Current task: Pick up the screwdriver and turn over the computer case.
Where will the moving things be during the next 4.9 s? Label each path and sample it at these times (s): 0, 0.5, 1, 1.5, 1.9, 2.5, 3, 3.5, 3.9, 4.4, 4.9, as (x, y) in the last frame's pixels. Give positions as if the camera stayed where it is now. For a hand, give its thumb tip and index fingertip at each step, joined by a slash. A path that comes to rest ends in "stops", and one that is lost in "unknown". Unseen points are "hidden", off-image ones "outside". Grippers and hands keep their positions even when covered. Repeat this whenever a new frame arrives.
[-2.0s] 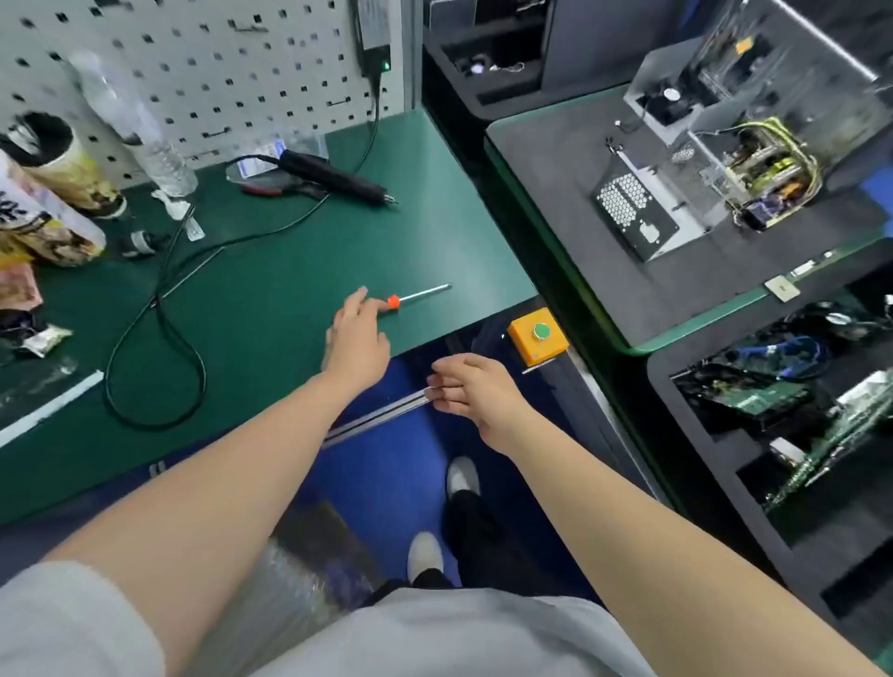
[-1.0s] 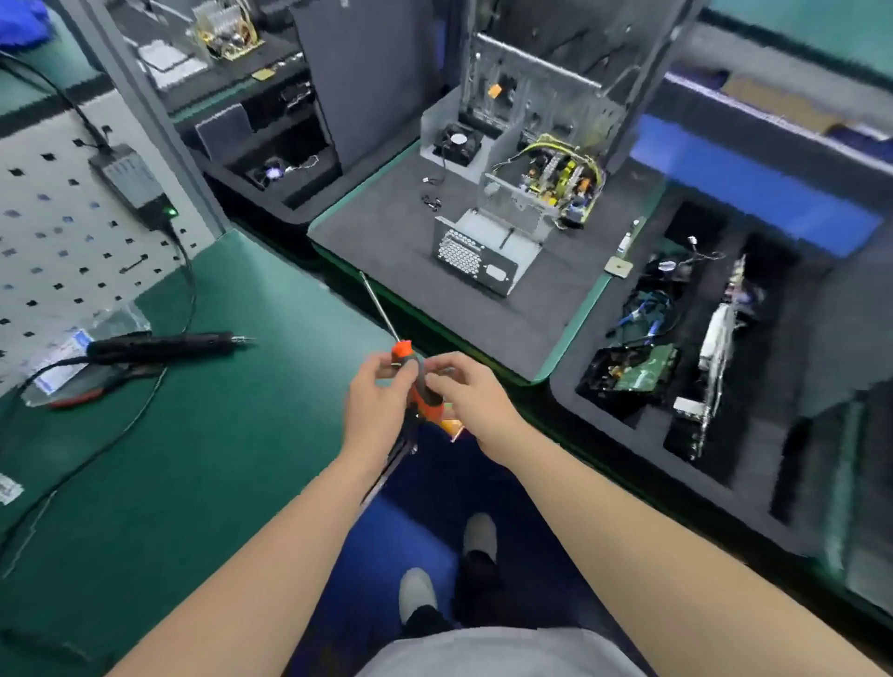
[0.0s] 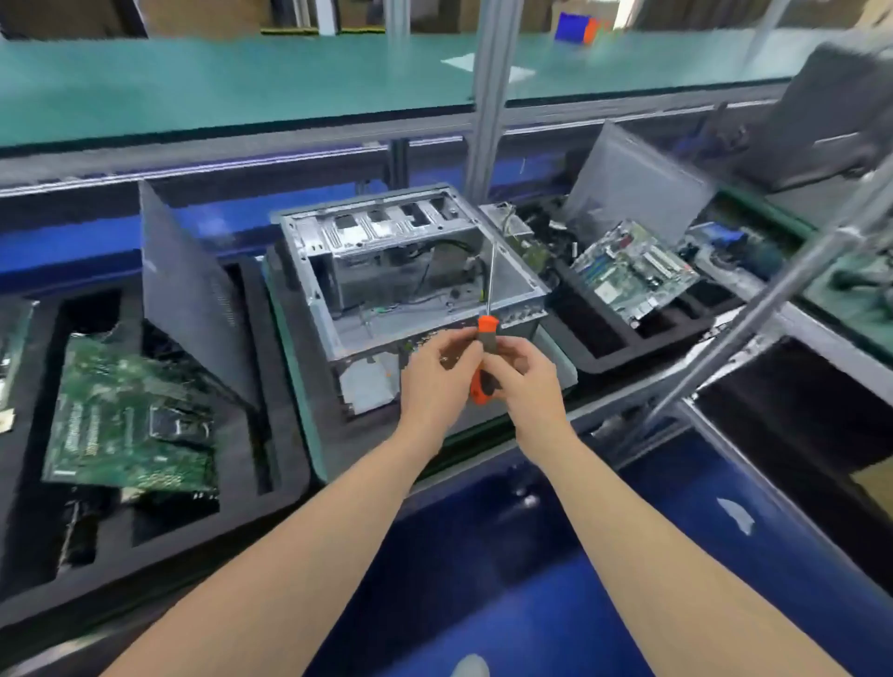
orange and black screwdriver: (487, 331) (569, 340) (537, 355) (536, 343) stops
open metal computer case: (407, 290) (407, 290) (407, 290) (407, 290) (421, 281) (409, 266) (348, 186) (387, 156) (403, 172) (404, 165) (375, 165)
left hand: (474, 345)/(480, 332) (556, 348)/(570, 336) (533, 356)/(545, 347) (534, 303)/(537, 300) (466, 298)/(439, 302) (431, 230)/(393, 268) (334, 102)/(311, 78) (380, 49)/(363, 34) (454, 69)/(398, 69) (386, 125)/(384, 67) (224, 126)/(211, 45)
right hand: (481, 357)/(485, 345) (567, 346)/(568, 347) (543, 351)/(553, 351) (555, 269)/(555, 259) (468, 318)/(460, 306) (423, 282)/(407, 263) (349, 123)/(383, 118) (375, 61)/(376, 65) (394, 70)/(392, 74) (388, 94)/(376, 90) (310, 89)/(305, 103)

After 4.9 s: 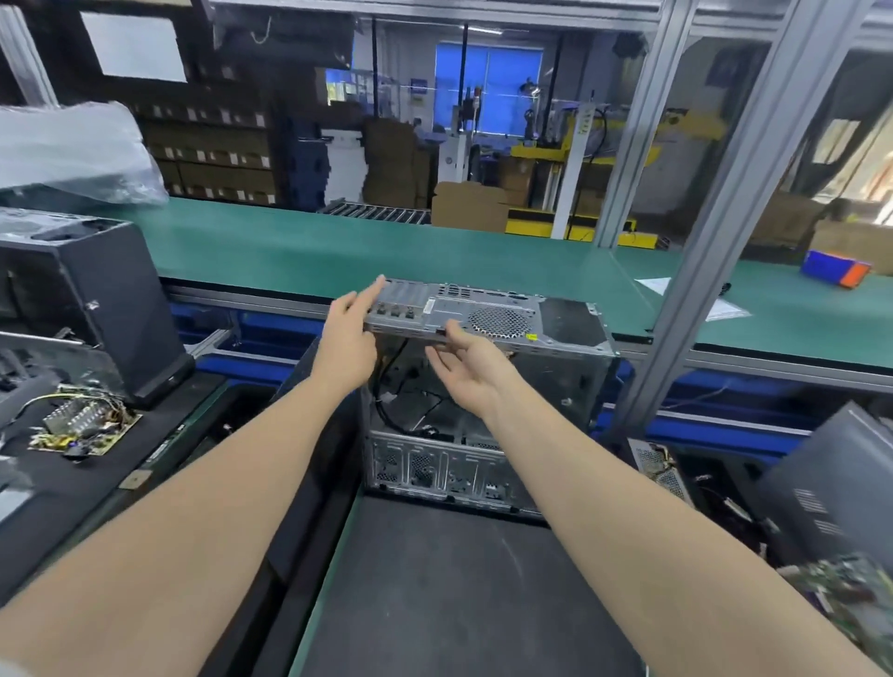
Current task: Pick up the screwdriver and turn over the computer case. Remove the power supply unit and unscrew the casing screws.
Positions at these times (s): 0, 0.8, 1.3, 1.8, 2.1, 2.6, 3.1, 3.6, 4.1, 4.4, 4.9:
open metal computer case: (481, 401) (475, 379) (494, 354) stops
gray power supply unit with wires: (659, 469) (659, 469) (659, 469) (659, 469) (659, 469) (649, 465) (669, 441) (621, 494) (445, 546) (434, 553) (433, 553)
left hand: (360, 336)/(378, 278) (390, 407)/(389, 381) (415, 389)/(408, 365) (497, 412)/(499, 427) (582, 453)/(583, 460) (603, 462)/(602, 470) (609, 456)/(610, 461) (589, 460)/(591, 468) (412, 514)/(420, 508) (400, 513)/(404, 503) (402, 505)/(413, 508)
right hand: (440, 325)/(437, 331) (535, 450)/(589, 432) (550, 419)/(593, 406) (574, 443)/(606, 428) (640, 469)/(665, 458) (626, 478)/(672, 461) (649, 444)/(693, 422) (646, 487)/(640, 489) (456, 549)/(475, 544) (448, 552)/(456, 550) (481, 523)/(490, 542)

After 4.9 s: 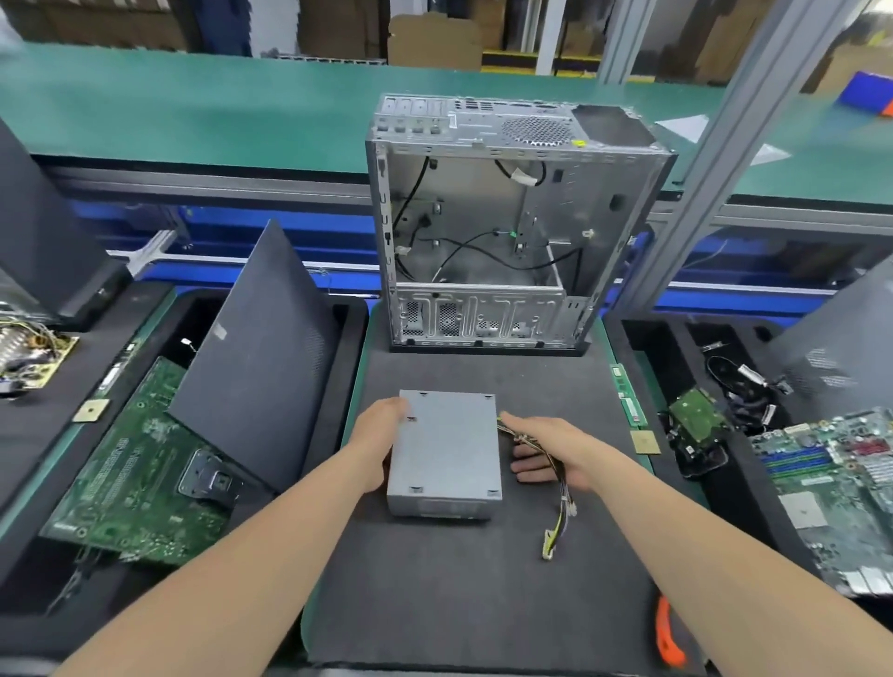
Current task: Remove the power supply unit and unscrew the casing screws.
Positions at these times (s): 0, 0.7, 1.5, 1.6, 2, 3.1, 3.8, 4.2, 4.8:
orange and black screwdriver: (666, 621) (666, 621) (666, 621) (666, 621) (666, 621) (666, 621) (666, 621) (666, 621) (754, 644)
gray power supply unit with wires: (445, 452) (448, 452) (460, 444) (459, 442) (444, 440) (451, 451) (451, 464) (464, 474) (447, 459)
left hand: (406, 409)/(418, 411) (411, 387)/(416, 406) (517, 474)/(463, 367) (513, 460)/(458, 368) (488, 388)/(471, 427) (457, 405)/(420, 427) (503, 465)/(484, 415) (515, 446)/(459, 410) (632, 544)/(662, 544)
right hand: (497, 420)/(505, 435) (469, 449)/(475, 448) (526, 452)/(519, 456) (532, 450)/(521, 447) (499, 457)/(479, 362) (521, 456)/(513, 467) (517, 427)/(520, 438) (540, 424)/(532, 411) (678, 555)/(692, 555)

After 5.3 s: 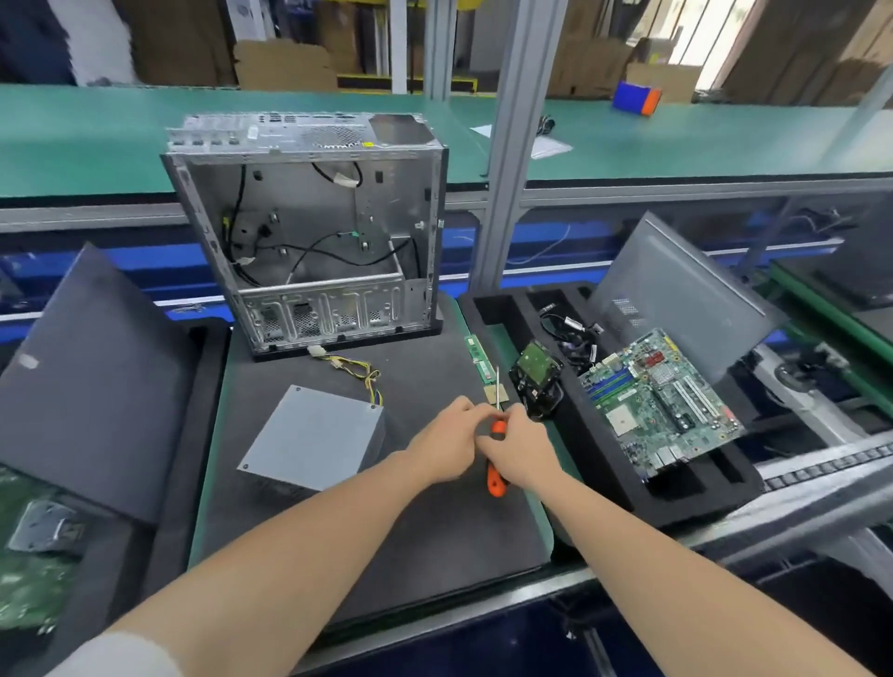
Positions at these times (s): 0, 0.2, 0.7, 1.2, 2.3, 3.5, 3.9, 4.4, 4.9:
orange and black screwdriver: (498, 430) (425, 402) (347, 411) (377, 402) (314, 359) (290, 360) (285, 362) stops
gray power supply unit with wires: (313, 441) (313, 441) (324, 451) (364, 448) (381, 457) stops
left hand: (461, 436)/(494, 418) (399, 403)/(422, 376) (322, 415)/(292, 383) (356, 417)/(312, 408) (309, 387)/(333, 372) (295, 405)/(321, 404) stops
right hand: (480, 440)/(502, 430) (425, 412)/(434, 405) (373, 405)/(374, 416) (392, 393)/(398, 402) (342, 348)/(346, 339) (303, 331)/(322, 313) (300, 335)/(318, 317) (301, 334)/(318, 317) (292, 342)/(307, 319)

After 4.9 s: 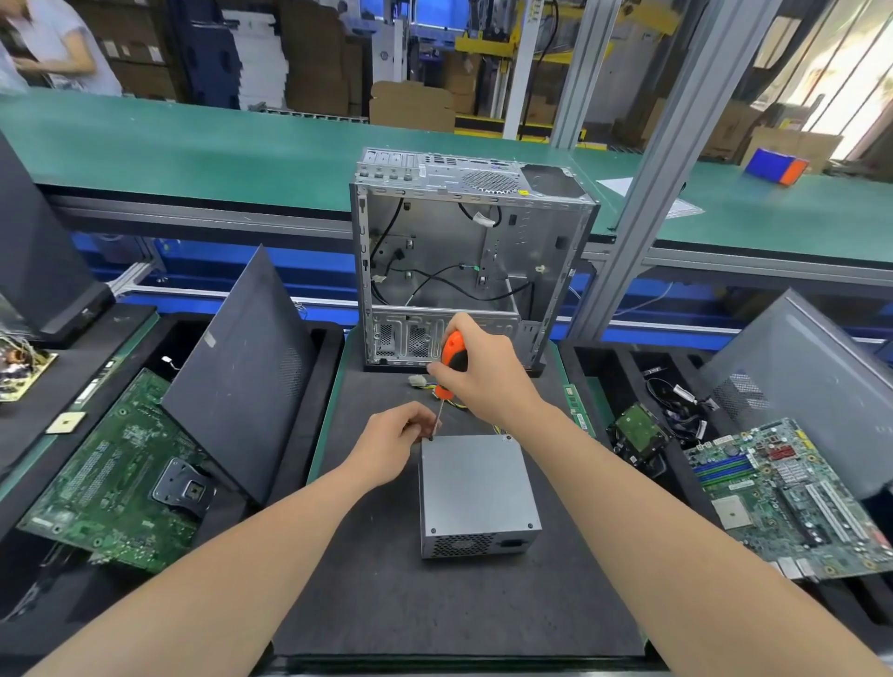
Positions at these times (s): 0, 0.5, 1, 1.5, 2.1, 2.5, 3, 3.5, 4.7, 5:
left hand: (409, 429)/(432, 429) (425, 439)/(437, 437) stops
right hand: (430, 366)/(449, 348) (422, 337)/(454, 345) (435, 364)/(461, 355) (435, 344)/(448, 345) (422, 354)/(439, 347) (432, 377)/(439, 369) (433, 344)/(454, 348) (429, 369)/(442, 357) (431, 369)/(454, 357) (447, 387)/(433, 371)

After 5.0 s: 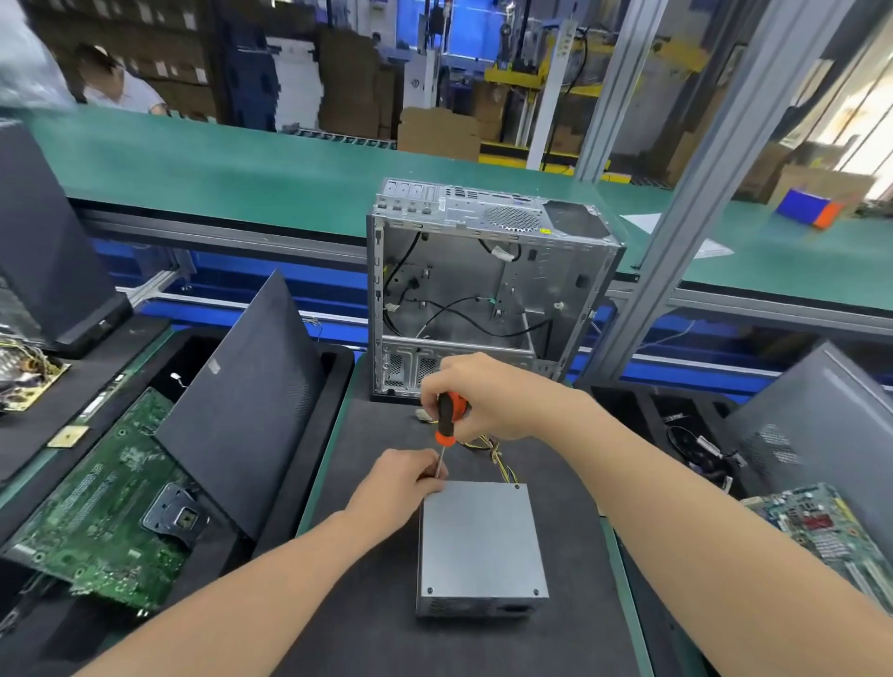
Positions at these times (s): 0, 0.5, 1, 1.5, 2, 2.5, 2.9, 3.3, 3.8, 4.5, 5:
orange and black screwdriver: (445, 434) (442, 432) (447, 423) (443, 432) (443, 431) (442, 431) (445, 432) (442, 432) (442, 431) (329, 420) (244, 415)
left hand: (435, 482)/(437, 488) (458, 482)/(453, 449) (457, 440)/(454, 429) (458, 440)/(462, 427) (460, 442)/(463, 436) (454, 441)/(456, 429) (458, 445)/(463, 431) (455, 440)/(457, 428) (454, 441)/(460, 432) (359, 421)/(368, 424) (274, 409)/(286, 423)
right hand: (453, 434)/(440, 416) (427, 398)/(448, 388) (426, 405)/(450, 391) (438, 410)/(441, 399) (428, 390)/(468, 394) (446, 429)/(434, 413) (433, 402)/(458, 395) (445, 429)/(434, 413) (431, 402)/(450, 393) (333, 411)/(330, 397) (215, 402)/(224, 388)

